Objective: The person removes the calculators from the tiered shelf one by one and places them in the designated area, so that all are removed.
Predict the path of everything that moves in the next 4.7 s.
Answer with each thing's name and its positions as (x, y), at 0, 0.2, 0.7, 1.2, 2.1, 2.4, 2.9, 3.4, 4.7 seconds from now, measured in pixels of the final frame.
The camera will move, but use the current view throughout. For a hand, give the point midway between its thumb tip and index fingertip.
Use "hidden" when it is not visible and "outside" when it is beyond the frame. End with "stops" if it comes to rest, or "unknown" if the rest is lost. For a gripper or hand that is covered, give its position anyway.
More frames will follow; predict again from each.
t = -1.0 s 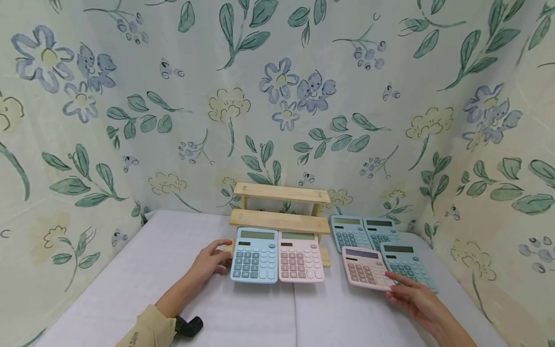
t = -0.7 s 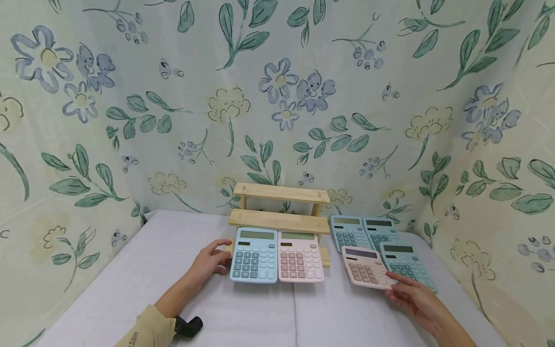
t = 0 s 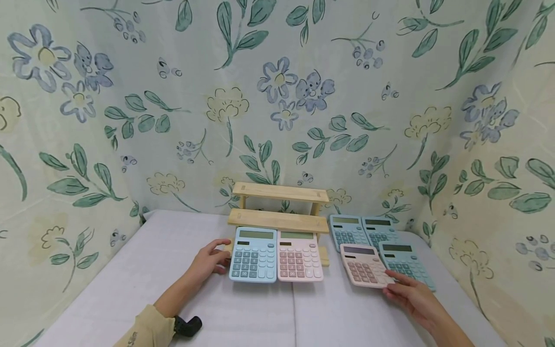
right hand: (393, 280) (393, 278) (391, 275) (392, 275) (395, 275) (405, 272) (425, 269) (440, 274) (431, 277)

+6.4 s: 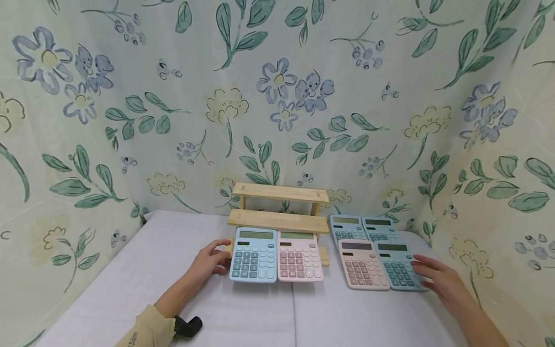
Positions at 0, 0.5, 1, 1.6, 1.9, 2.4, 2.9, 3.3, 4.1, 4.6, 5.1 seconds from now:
right hand: (421, 263) (409, 259) (396, 259) (381, 260) (371, 262) (358, 263) (347, 265) (340, 266) (330, 268) (324, 268) (320, 268)

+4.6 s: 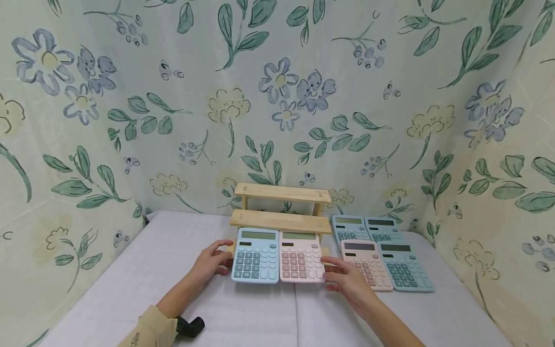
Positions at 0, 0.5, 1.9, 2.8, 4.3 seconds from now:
pink calculator: (303, 256) (302, 257) (302, 259) (309, 262) (353, 266)
right hand: (327, 268) (323, 269) (324, 274) (333, 278) (379, 283)

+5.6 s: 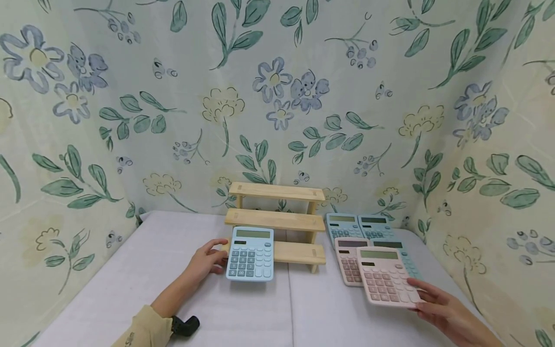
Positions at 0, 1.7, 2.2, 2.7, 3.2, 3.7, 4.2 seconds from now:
pink calculator: (388, 277) hidden (427, 302) stops

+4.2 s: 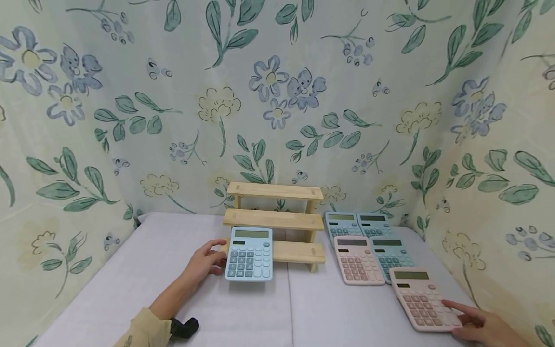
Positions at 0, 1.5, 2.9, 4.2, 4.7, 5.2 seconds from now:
right hand: (454, 321) (454, 314) (416, 274) (356, 261) (335, 258) (317, 256)

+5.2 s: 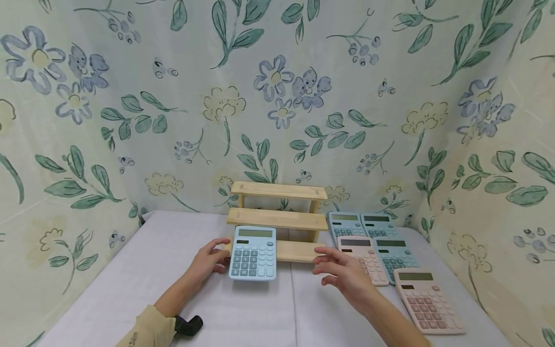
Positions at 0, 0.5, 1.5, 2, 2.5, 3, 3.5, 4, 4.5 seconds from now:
right hand: (321, 256) (302, 258) (284, 260) (275, 264) stops

